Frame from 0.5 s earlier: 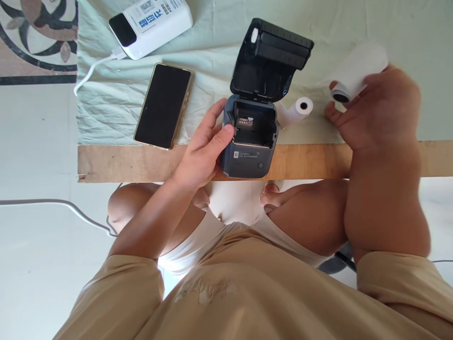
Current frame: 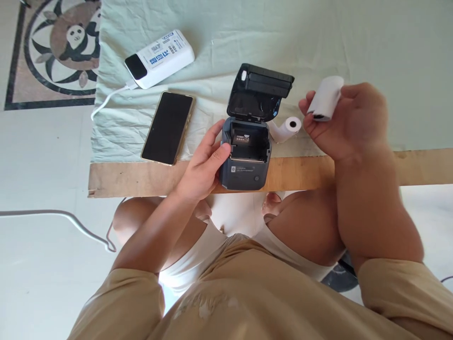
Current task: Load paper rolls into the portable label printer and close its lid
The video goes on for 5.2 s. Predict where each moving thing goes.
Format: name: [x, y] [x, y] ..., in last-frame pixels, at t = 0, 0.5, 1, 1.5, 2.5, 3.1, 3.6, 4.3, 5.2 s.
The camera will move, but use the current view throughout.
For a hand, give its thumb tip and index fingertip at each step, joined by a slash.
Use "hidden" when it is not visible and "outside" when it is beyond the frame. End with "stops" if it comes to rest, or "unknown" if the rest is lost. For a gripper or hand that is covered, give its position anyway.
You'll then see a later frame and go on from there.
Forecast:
dark portable label printer: [249, 140] [250, 140] [249, 138] [247, 140] [249, 137] [248, 136] [247, 145] [243, 151] [240, 148]
white paper roll with wide black core: [326, 99] [321, 105] [287, 131] [254, 131] [246, 143] [246, 152] [248, 156] hidden hidden
left hand: [231, 137]/[228, 123] [231, 139]/[228, 124] [231, 138]/[229, 122] [230, 140]/[229, 124] [232, 138]/[231, 126] [245, 164]/[232, 124] [247, 172]/[230, 122] [243, 145]/[238, 131] [214, 127]/[230, 141]
right hand: [327, 102]/[324, 91] [297, 127]/[318, 82] [269, 147]/[270, 104] [258, 143]/[254, 139] [263, 132]/[253, 135] [259, 156]/[257, 155] [266, 145]/[254, 144] [254, 159]/[247, 137] [246, 168]/[241, 135]

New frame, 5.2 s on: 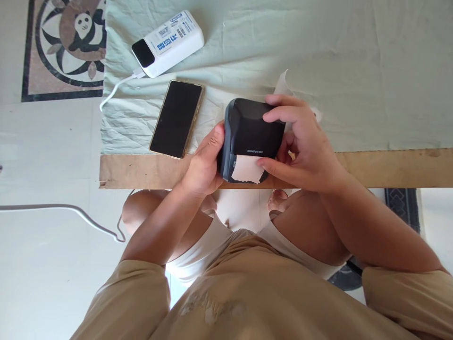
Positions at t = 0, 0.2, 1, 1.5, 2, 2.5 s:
dark portable label printer: [251, 140] [253, 141] [262, 125] [261, 127] [264, 124] [266, 123]
white paper roll with wide black core: hidden hidden [262, 145] [414, 84] [356, 102] [361, 102]
left hand: [224, 116]/[241, 131] [226, 118]/[240, 132] [253, 153]/[253, 132] [252, 137]/[250, 131] [250, 133]/[248, 127] [246, 134]/[246, 131]
right hand: [257, 162]/[253, 125] [258, 160]/[259, 122] [262, 148]/[257, 138] [377, 93]/[395, 83] [333, 124]/[358, 88] [283, 140]/[280, 107]

